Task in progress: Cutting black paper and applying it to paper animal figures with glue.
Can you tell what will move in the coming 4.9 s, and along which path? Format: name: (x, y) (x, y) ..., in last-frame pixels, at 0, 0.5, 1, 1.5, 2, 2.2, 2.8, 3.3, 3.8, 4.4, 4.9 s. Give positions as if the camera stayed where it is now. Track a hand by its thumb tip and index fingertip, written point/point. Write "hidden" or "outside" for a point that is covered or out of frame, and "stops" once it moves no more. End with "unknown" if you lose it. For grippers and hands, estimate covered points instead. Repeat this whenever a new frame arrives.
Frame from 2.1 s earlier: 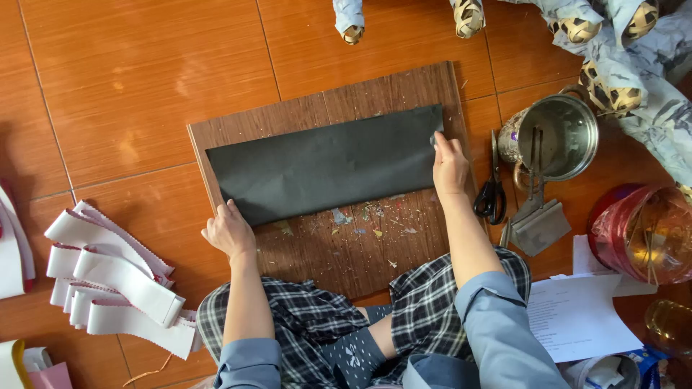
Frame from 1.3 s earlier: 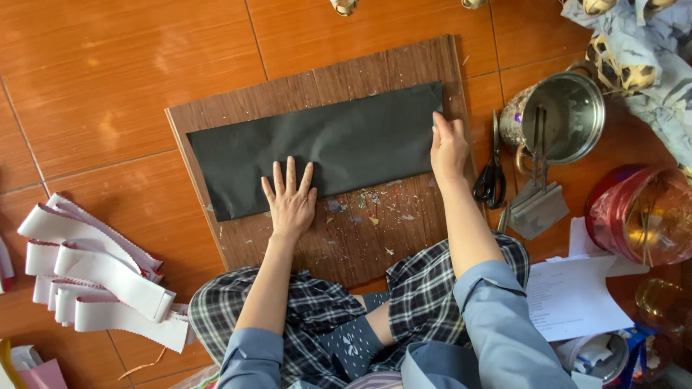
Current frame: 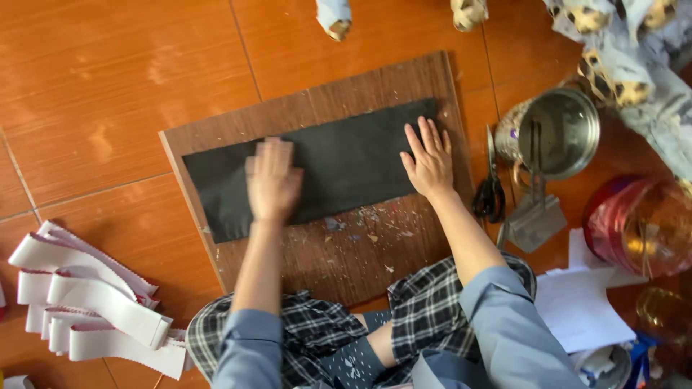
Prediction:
folded black paper sheet: (314, 170) (316, 161) (327, 181) (355, 133) (336, 170) (332, 175) (336, 160) stops
left hand: (298, 173)/(286, 142) (277, 144)/(259, 120) (283, 203)/(286, 201) (234, 238)/(245, 216) (239, 230)/(215, 217) (279, 210)/(260, 186) (308, 180)/(305, 155) (269, 174)/(250, 147) (283, 182)/(253, 162) (274, 212)/(247, 204) (267, 229)/(253, 224)
right hand: (403, 153)/(408, 123) (399, 148)/(408, 118) (364, 186)/(333, 168) (385, 183)/(361, 168) (353, 213)/(330, 194) (342, 221)/(324, 196) (306, 158)/(308, 127) (417, 138)/(436, 113) (437, 142)/(458, 117) (562, 289)/(563, 293) (498, 256)/(497, 247)

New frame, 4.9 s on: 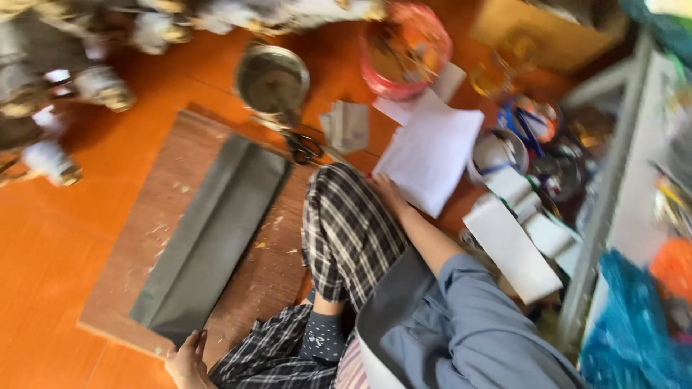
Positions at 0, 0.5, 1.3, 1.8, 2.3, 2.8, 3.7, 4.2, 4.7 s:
folded black paper sheet: (212, 238) (214, 232) (190, 241) (181, 247) (180, 253) (166, 259) (177, 236) stops
small black paper piece: hidden hidden hidden hidden hidden hidden (78, 386) outside outside
red-handled scissors: hidden (396, 178) (208, 325) (203, 314) (185, 304) (169, 289) (163, 362) outside outside
left hand: (195, 330)/(185, 336) (196, 325)/(178, 321) (178, 304)/(183, 304) (171, 309)/(177, 304) (175, 308)/(179, 304) (170, 311)/(174, 305) outside outside outside
right hand: (369, 187)/(364, 182) (392, 178)/(390, 164) (201, 329)/(216, 333) (193, 324)/(208, 326) (176, 315)/(194, 318) (158, 297)/(179, 300) (160, 383)/(169, 374) outside outside

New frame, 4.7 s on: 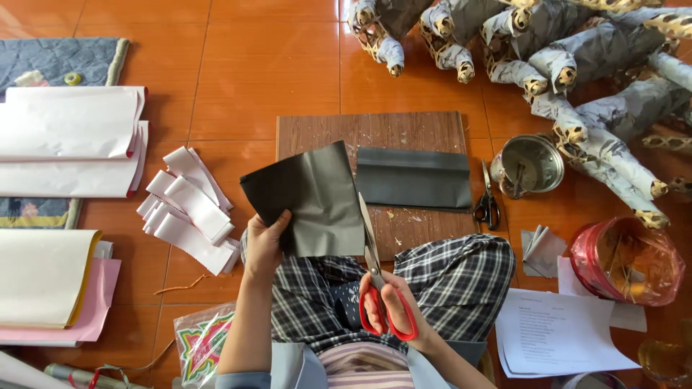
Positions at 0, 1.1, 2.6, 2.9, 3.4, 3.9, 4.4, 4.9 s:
small black paper piece: (308, 202) (333, 231) (323, 241) (297, 246) (300, 255) (291, 271) (313, 286) (320, 299)
red-handled scissors: (377, 278) (386, 243) (379, 219) (383, 267) (384, 289) (374, 288) (365, 286) (365, 263)
left hand: (288, 213)/(289, 212) (311, 236)/(313, 237) (301, 248)/(301, 230) (277, 239)/(275, 223) (284, 251)/(283, 236) (276, 262)/(279, 249) (299, 270)/(304, 264) (308, 282)/(309, 276)
right hand: (391, 288)/(363, 293) (407, 256)/(362, 254) (352, 234)/(363, 225) (393, 293)/(369, 280) (407, 298)/(377, 303) (397, 284)/(378, 300) (376, 280)/(353, 291) (383, 263)/(362, 277)

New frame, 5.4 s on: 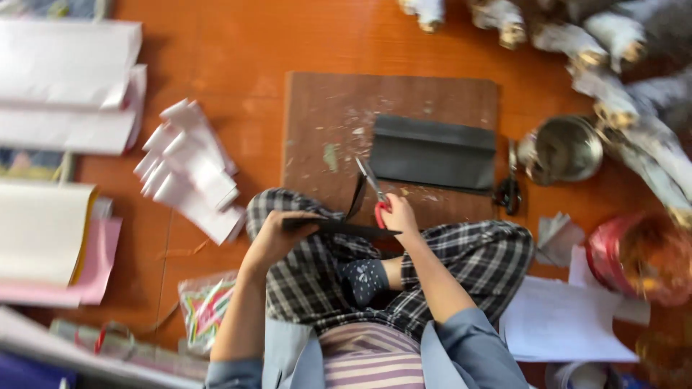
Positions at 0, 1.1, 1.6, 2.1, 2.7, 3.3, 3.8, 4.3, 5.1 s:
folded black paper sheet: (432, 153) (432, 153) (432, 153) (432, 153) (432, 153) (422, 166) (402, 157) (387, 158) (390, 159)
small black paper piece: (337, 226) (455, 187) (568, 237) (573, 213) (573, 219) stops
red-handled scissors: (381, 197) (380, 197) (380, 197) (380, 197) (371, 201) (416, 186) (406, 186) (402, 189) (388, 205)
left hand: (318, 230)/(322, 221) (332, 215)/(335, 211) (320, 210)/(322, 207) (322, 205)/(326, 203) (332, 184)/(334, 182) (355, 176)/(352, 174) (354, 180)/(350, 174) (369, 187)/(368, 185) (369, 187)/(366, 184)
right hand: (378, 207)/(386, 201) (469, 225)/(469, 227) (565, 259)/(566, 261) (583, 234)/(611, 232) (379, 229)/(372, 201) (412, 203)/(425, 183) (401, 197)/(414, 183) (393, 200)/(398, 193) (378, 209)/(376, 224)

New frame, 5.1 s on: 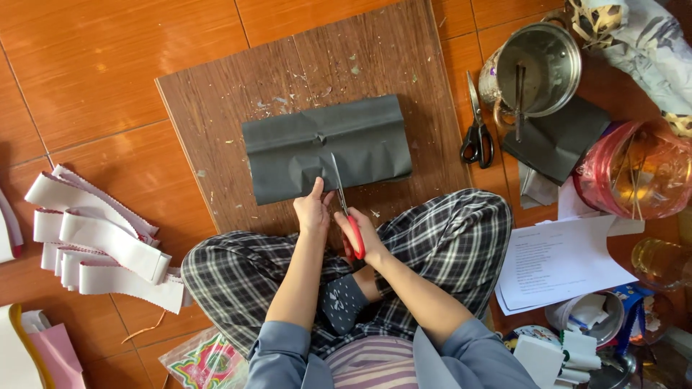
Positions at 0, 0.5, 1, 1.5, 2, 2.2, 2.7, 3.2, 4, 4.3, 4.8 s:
folded black paper sheet: (327, 149) (331, 153) (332, 156) (364, 156) (371, 179) stops
small black paper piece: hidden hidden hidden (294, 167) (226, 207) (203, 227) (220, 272) (248, 280) (244, 275) (266, 272) (282, 277)
red-handled scissors: (345, 207) (343, 195) (338, 168) (340, 168) (342, 301) outside outside outside outside (374, 379) outside
left hand: (319, 179)/(315, 174) (320, 182)/(319, 179) (323, 184)/(324, 181) (320, 189)/(324, 187) (226, 241)/(231, 219) (210, 263)/(215, 241) (220, 306)/(213, 282) (231, 304)/(225, 290) (225, 303)/(211, 287) (245, 298)/(235, 284) (261, 298)/(255, 283)
right hand: (336, 212)/(341, 225) (335, 195)/(336, 210) (329, 166)/(333, 181) (327, 168)/(333, 179) (330, 318)/(323, 295) outside/(356, 374) outside outside (414, 384)/(359, 385) (406, 368)/(353, 377) (403, 386)/(349, 388)

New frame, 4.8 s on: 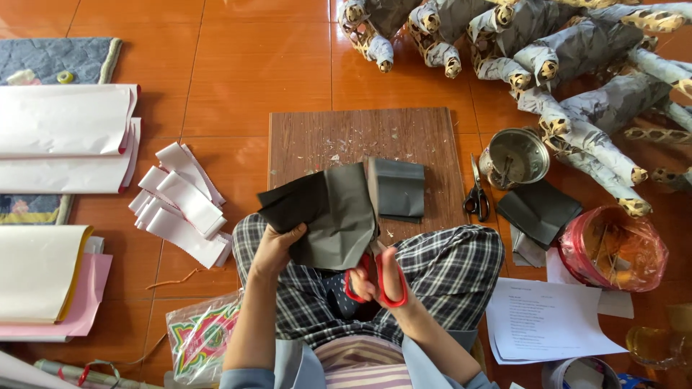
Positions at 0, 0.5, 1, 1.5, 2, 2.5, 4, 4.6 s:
small black paper piece: (322, 216) (328, 231) (335, 199) (318, 242) (277, 199) (271, 194) (294, 215) (303, 230)
red-handled scissors: (376, 244) (382, 227) (334, 223) (359, 215) (363, 243) (355, 275) (352, 267) (352, 260)
left hand: (303, 226)/(303, 214) (305, 234)/(307, 222) (324, 236)/(325, 230) (294, 232)/(292, 206) (264, 218)/(264, 209) (258, 217)/(257, 208) (270, 218)/(266, 209) (279, 221)/(275, 212)
right hand: (395, 244)/(355, 256) (398, 229)/(353, 230) (319, 243)/(335, 218) (342, 231)/(346, 219) (362, 257)/(351, 246) (365, 289)/(343, 284) (372, 272)/(342, 282) (367, 266)/(334, 269)

